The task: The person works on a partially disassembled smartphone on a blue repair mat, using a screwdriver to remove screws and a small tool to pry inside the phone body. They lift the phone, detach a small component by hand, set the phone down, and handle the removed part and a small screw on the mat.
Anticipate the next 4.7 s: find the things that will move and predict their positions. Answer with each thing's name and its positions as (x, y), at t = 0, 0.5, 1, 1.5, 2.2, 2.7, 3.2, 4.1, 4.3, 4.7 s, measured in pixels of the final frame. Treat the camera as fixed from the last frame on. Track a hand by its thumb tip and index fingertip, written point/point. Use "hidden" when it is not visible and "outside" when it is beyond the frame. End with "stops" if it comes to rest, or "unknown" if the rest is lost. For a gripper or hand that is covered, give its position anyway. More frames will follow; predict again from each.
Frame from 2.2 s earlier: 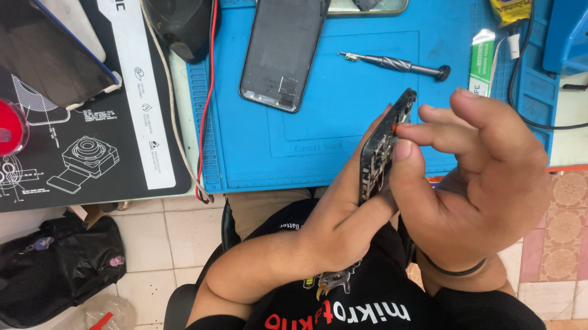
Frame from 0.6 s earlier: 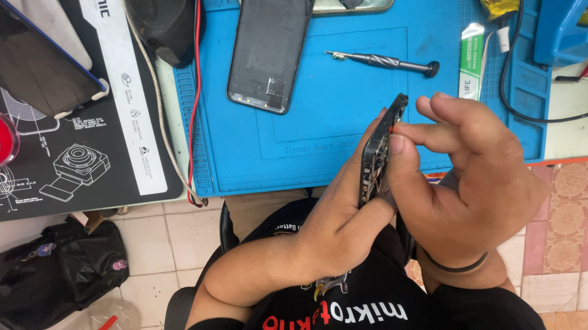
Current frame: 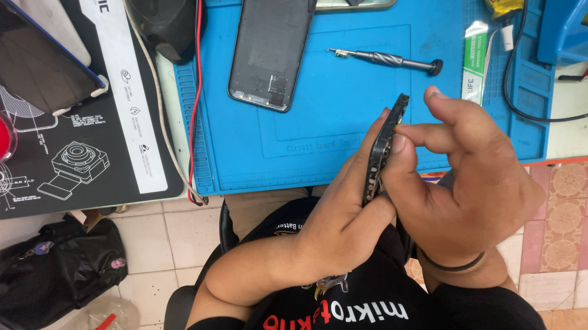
opened smartphone with exposed battery: (379, 167) (378, 167) (379, 179) (376, 192) (379, 201) (377, 202) (378, 202) (385, 195) stops
left hand: (382, 200)/(382, 119) (385, 195)/(388, 115) (384, 199)/(396, 147) (375, 200)/(400, 155) (373, 212)/(403, 175) (371, 213)/(401, 175) (376, 213)/(402, 169) (397, 213)/(403, 140) (397, 210)/(406, 141) (391, 206)/(404, 149)
right hand: (397, 133)/(443, 107) (396, 125)/(436, 107) (416, 127)/(451, 95) (407, 147)/(416, 132) (404, 167)/(411, 150) (401, 169)/(409, 150) (412, 157)/(427, 139) (415, 135)/(432, 115) (413, 136)/(423, 123) (410, 135)/(429, 112)

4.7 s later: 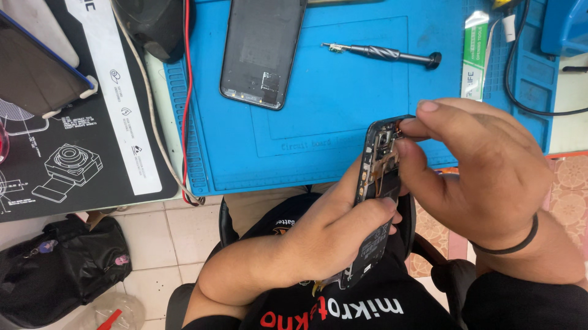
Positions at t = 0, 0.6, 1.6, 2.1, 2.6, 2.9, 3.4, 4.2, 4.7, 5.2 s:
opened smartphone with exposed battery: (377, 194) (376, 192) (377, 195) (378, 196) (374, 192) (372, 192) (373, 193) (360, 181) (336, 152) (340, 146)
small black camera module: hidden hidden hidden hidden hidden hidden hidden (416, 107) (421, 133) (419, 139)
left hand: (386, 204)/(399, 145) (381, 197)/(394, 146) (384, 198)/(396, 155) (383, 200)/(397, 159) (379, 195)/(395, 160) (380, 196)/(394, 162) (377, 196)/(392, 157) (355, 175)/(371, 143) (336, 137)/(340, 120) (341, 137)/(323, 97)
right hand: (404, 132)/(423, 109) (402, 117)/(415, 112) (407, 123)/(430, 120) (407, 125)/(430, 116) (402, 124)/(415, 115) (403, 122)/(407, 118) (404, 124)/(405, 121) (431, 103)/(461, 71) (443, 128)/(451, 108) (441, 135)/(439, 132)

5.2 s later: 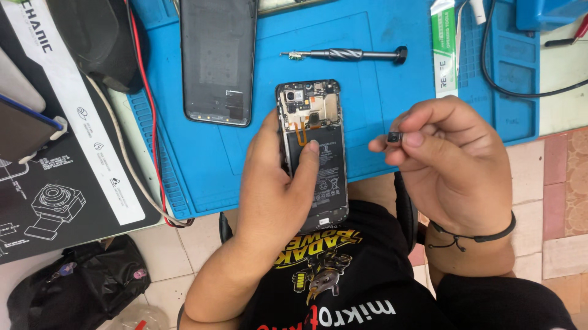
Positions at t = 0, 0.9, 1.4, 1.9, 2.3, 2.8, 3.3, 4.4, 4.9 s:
small black camera module: (394, 138) (374, 159) (366, 157) (347, 175) (340, 190) (339, 201) hidden (347, 220) (347, 223)
left hand: (314, 145)/(291, 106) (304, 163)/(290, 138) (305, 166)/(292, 141) (334, 189)/(309, 147) (335, 203)/(279, 142) (340, 208)/(307, 160) (333, 214)/(333, 175) (331, 223)/(334, 179) (334, 224)/(335, 184)
right hand: (416, 132)/(413, 129) (384, 164)/(394, 152) (375, 164)/(384, 148) (365, 179)/(364, 165) (358, 187)/(357, 164) (359, 203)/(371, 144) (354, 208)/(360, 152) (363, 227)/(376, 167) (363, 229)/(366, 169)

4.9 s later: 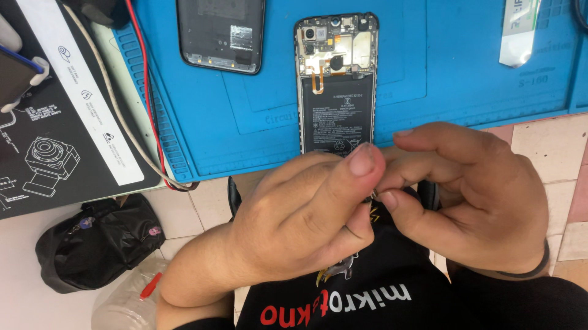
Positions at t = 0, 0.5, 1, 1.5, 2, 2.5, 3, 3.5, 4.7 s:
small black camera module: (373, 195) (375, 204) (380, 224) (388, 227) (390, 233) (392, 238) (392, 242) (381, 211) (383, 210)
left hand: (357, 196)/(370, 144) (363, 202)/(369, 161) (373, 237)/(329, 98) (382, 241)/(370, 96) (383, 250)/(366, 107) (383, 255)/(375, 103) (378, 258)/(373, 109) (376, 222)/(326, 96) (378, 214)/(318, 146)
right hand: (388, 202)/(400, 132) (394, 203)/(410, 147) (391, 240)/(406, 216) (398, 244)/(414, 224) (390, 246)/(414, 225) (404, 250)/(418, 233) (394, 249)/(410, 245) (413, 213)/(442, 193) (411, 215)/(436, 178)

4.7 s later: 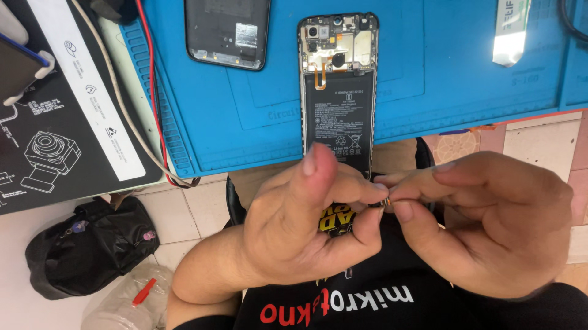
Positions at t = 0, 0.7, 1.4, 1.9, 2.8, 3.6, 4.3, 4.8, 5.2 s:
small black camera module: (383, 203) hidden hidden (400, 208) (396, 201) (385, 186) (381, 182) (377, 186) (370, 189)
left hand: (379, 207)/(324, 127) (382, 215)/(410, 200) (362, 201)/(445, 232) (382, 201)/(390, 171) (394, 213)/(398, 206) (378, 188)/(326, 117) (380, 184)/(323, 108) (375, 191)/(310, 98) (370, 200)/(333, 100)
right hand: (410, 211)/(434, 173) (399, 215)/(419, 196) (402, 199)/(440, 155) (416, 201)/(444, 158) (412, 191)/(459, 161) (404, 185)/(456, 159) (390, 187)/(431, 147) (388, 191)/(424, 157) (380, 199)/(414, 162)

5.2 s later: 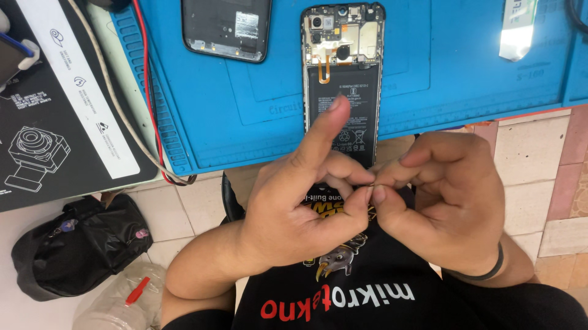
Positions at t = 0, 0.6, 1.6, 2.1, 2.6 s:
small black camera module: (371, 185) (363, 199) (187, 92) (180, 96) (182, 110)
tiny piece of copper tape: hidden (368, 200) (450, 45) (456, 53) (462, 61)
left hand: (373, 196)/(338, 93) (357, 211)/(320, 118) (192, 98)/(128, 48) (181, 99)/(136, 71) (166, 123)/(114, 99)
right hand: (381, 195)/(416, 158) (379, 212)/(390, 179) (492, 78)/(485, 70) (473, 95)/(496, 95) unknown

